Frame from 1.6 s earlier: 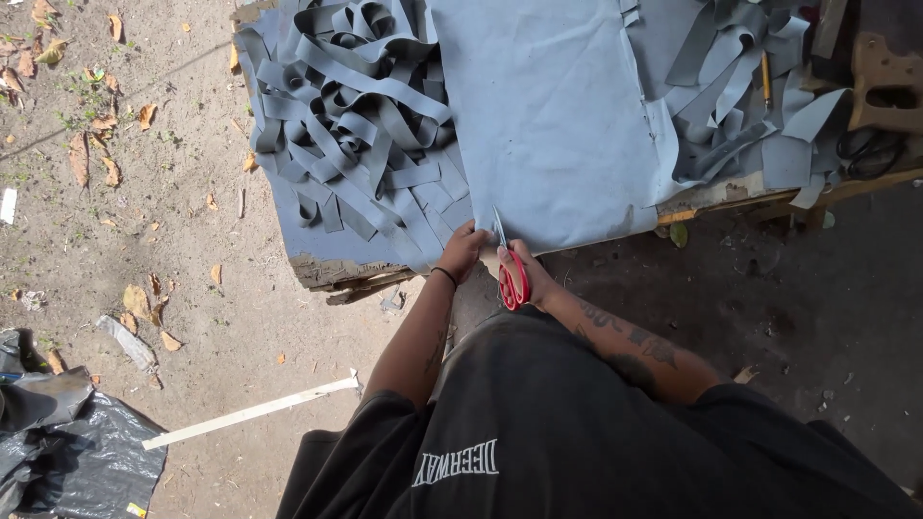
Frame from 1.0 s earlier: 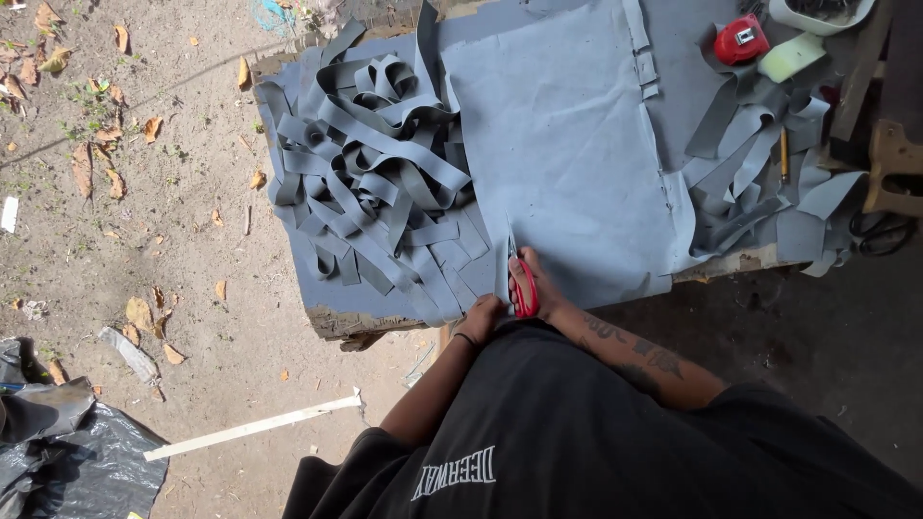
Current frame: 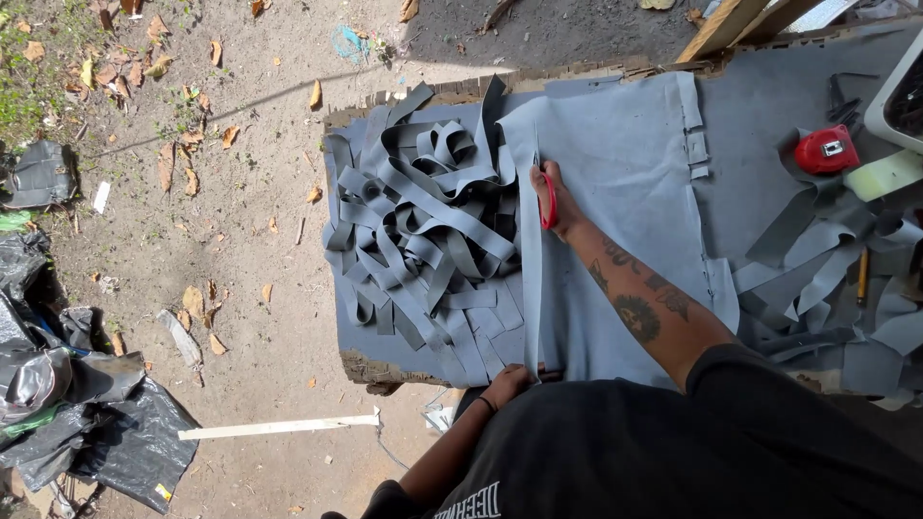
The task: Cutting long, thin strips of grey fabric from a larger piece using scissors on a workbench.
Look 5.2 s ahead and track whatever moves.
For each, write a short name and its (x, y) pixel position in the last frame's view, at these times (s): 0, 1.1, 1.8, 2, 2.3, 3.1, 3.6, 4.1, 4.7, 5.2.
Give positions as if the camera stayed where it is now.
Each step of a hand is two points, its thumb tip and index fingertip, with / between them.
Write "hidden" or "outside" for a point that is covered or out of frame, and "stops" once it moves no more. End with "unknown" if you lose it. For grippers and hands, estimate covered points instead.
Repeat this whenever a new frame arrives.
red-handled scissors: (545, 192) (631, 300) (717, 427) (733, 466) outside outside outside outside outside outside
large grey fabric sheet: (617, 223) (626, 265) (626, 265) (630, 257) (630, 251) (633, 288) (632, 340) (620, 367) (622, 391) (622, 384)
thin grey fabric strip: (529, 259) (528, 279) (492, 261) (492, 261) (492, 261) hidden hidden hidden hidden hidden
left hand: (532, 372)/(526, 391) (521, 371)/(525, 355) (549, 289)/(515, 262) (655, 344)/(639, 298) (676, 288)/(652, 248) (556, 418)/(528, 375) (567, 448)/(564, 427) (551, 444)/(554, 434) (555, 485)/(554, 444) (559, 495)/(550, 449)
right hand: (534, 163)/(532, 169) (627, 276)/(616, 278) (730, 408)/(710, 398) (740, 449)/(726, 434) (760, 508)/(748, 492) outside outside outside outside/(567, 513) outside

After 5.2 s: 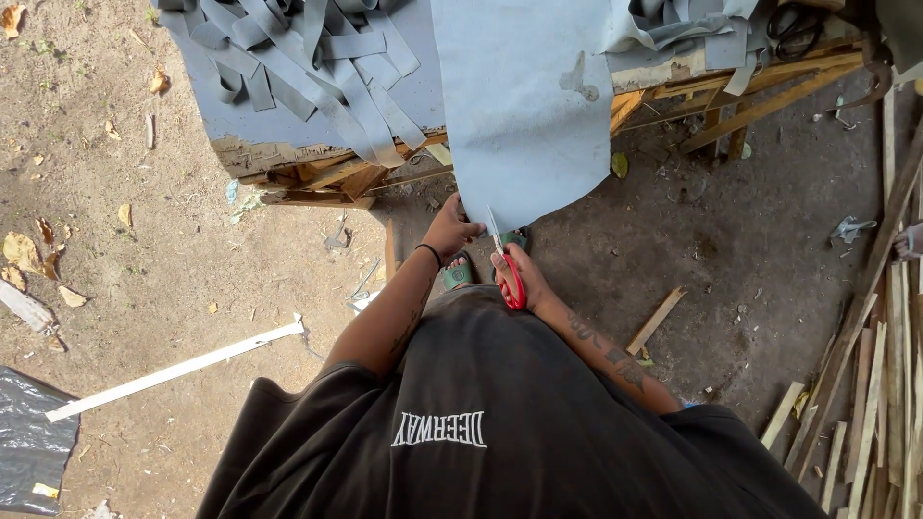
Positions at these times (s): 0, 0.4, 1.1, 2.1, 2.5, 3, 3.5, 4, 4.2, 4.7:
red-handled scissors: (508, 268) (501, 256) (496, 259) (500, 223) (495, 193) (503, 160) (494, 164) (478, 152) (475, 149) (470, 136)
large grey fabric sheet: (522, 79) (524, 72) (515, 63) (528, 33) (527, 10) (534, 4) outside outside outside outside
left hand: (484, 226)/(467, 195) (484, 224)/(466, 189) (478, 217)/(476, 222) (475, 233)/(472, 240) (477, 242)/(472, 244) (504, 240)/(496, 245) (467, 118)/(463, 123) (460, 101)/(452, 112) (460, 129)/(463, 133) (449, 139)/(451, 150)
right hand: (492, 253)/(491, 254) (484, 237)/(482, 243) (483, 233)/(483, 245) (489, 201)/(484, 207) (489, 164)/(485, 178) (491, 129)/(487, 148) (482, 131)/(481, 148) (465, 123)/(468, 139) (465, 122)/(464, 134) (460, 109)/(459, 119)

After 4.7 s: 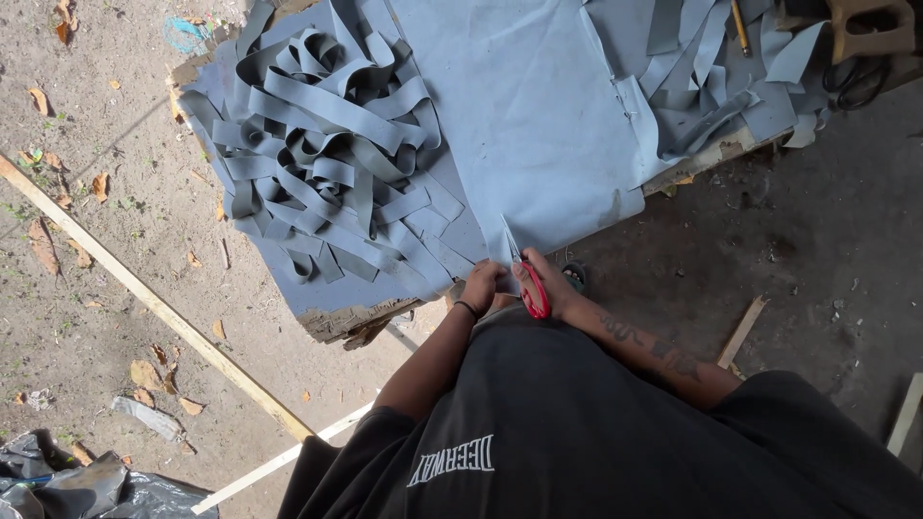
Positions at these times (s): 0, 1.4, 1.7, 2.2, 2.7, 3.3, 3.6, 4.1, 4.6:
red-handled scissors: (528, 280) (497, 159) (482, 125) (466, 48) outside outside (582, 124) (690, 275) (691, 388)
large grey fabric sheet: (522, 115) (529, 77) (529, 70) (538, 75) (540, 70) (532, 71) (532, 71) (522, 82) (524, 87)
thin grey fabric strip: hidden (484, 232) (472, 205) (471, 195) (463, 160) (465, 151) (323, 128) (341, 105) (341, 105)
left hand: (503, 268)/(506, 273) (530, 273)/(518, 277) (528, 271)/(518, 272) (528, 275)/(526, 266) (535, 274)/(529, 275) (501, 256)/(503, 255) (266, 166)/(270, 159) (565, 175)/(545, 136) (553, 140)/(536, 113)
right hand: (514, 261)/(512, 260) (475, 133)/(477, 143) (460, 92)/(464, 107) (443, 10)/(449, 42) outside outside (559, 108)/(555, 117) (677, 260)/(675, 257) (679, 377)/(678, 371)

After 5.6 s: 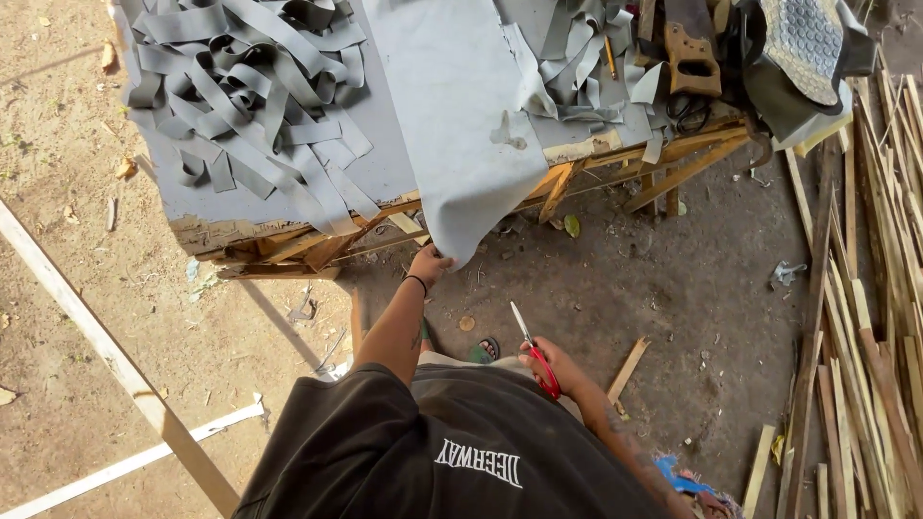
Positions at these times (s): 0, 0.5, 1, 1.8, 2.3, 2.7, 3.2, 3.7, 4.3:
red-handled scissors: (538, 360) (498, 326) (484, 322) (467, 316) (459, 310) (448, 290) (438, 262) (428, 229) (415, 205)
large grey fabric sheet: (459, 94) (461, 114) (471, 129) (464, 126) (454, 121) (452, 114) (444, 94) (439, 87) (434, 102)
left hand: (456, 258)/(448, 244) (462, 279)/(459, 267) (461, 288)/(450, 274) (448, 277)/(444, 281) (442, 274)/(441, 273) (430, 283)/(430, 288) (425, 293)/(420, 300) (417, 302)/(410, 308) (420, 316)/(415, 321)
right hand: (520, 357)/(521, 347) (485, 311)/(476, 321) (471, 307)/(463, 305) (454, 286)/(449, 303) (445, 282)/(441, 301) (438, 265)/(437, 272) (426, 234)/(428, 242) (412, 203)/(418, 212) (400, 176)/(407, 187)

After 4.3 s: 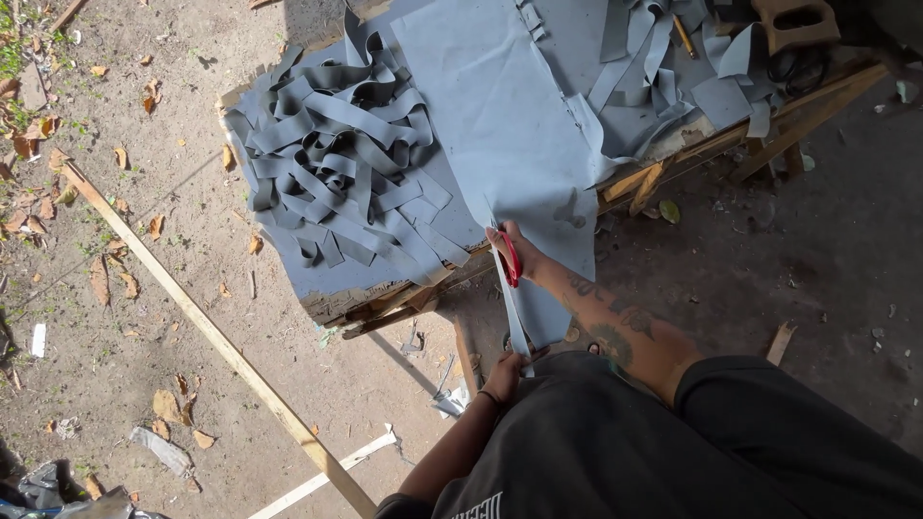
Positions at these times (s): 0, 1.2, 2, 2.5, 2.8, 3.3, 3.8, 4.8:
red-handled scissors: (505, 249) (501, 242) (489, 177) (469, 134) (453, 89) (437, 38) (427, 28) outside
large grey fabric sheet: (505, 144) (486, 101) (495, 96) (502, 91) stops
thin grey fabric strip: (512, 306) hidden (476, 218) (471, 205) (470, 191) (458, 155) (461, 156) (464, 142)
left hand: (530, 357)/(526, 362) (480, 228)/(488, 224) (480, 231)/(484, 237) (484, 230)/(483, 239) (488, 222)/(490, 235) (497, 230)/(492, 234) (500, 232)/(496, 238) (483, 218)/(495, 219)
right hand: (487, 227)/(493, 232) (480, 218)/(484, 228) (471, 149)/(476, 159) (449, 104)/(455, 118) (434, 60)/(442, 80) (411, 3)/(418, 29) outside/(411, 16) outside

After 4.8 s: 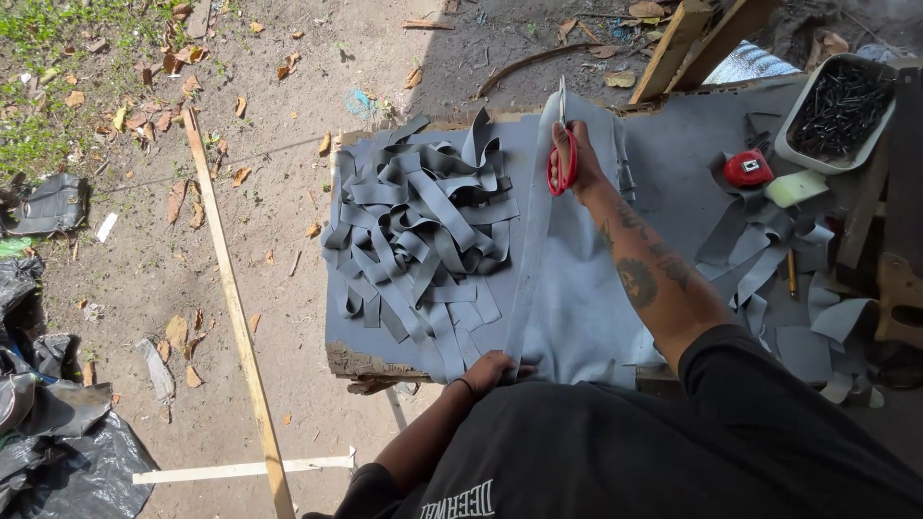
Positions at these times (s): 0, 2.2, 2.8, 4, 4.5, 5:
red-handled scissors: (561, 150) outside (679, 516) (537, 448) (518, 456) (509, 450)
large grey fabric sheet: (581, 252) (585, 244) (584, 246) (567, 271) (554, 270) (551, 272)
thin grey fabric strip: (529, 259) (433, 162) stops
left hand: (513, 358)/(524, 359) (591, 203)/(579, 174) (564, 383)/(549, 375) (529, 390)/(528, 398) (517, 387)/(520, 379) (504, 390)/(509, 385)
right hand: (554, 120)/(554, 126) outside (663, 500)/(668, 483) (523, 427)/(526, 432) (506, 429)/(514, 423) (499, 424)/(508, 417)

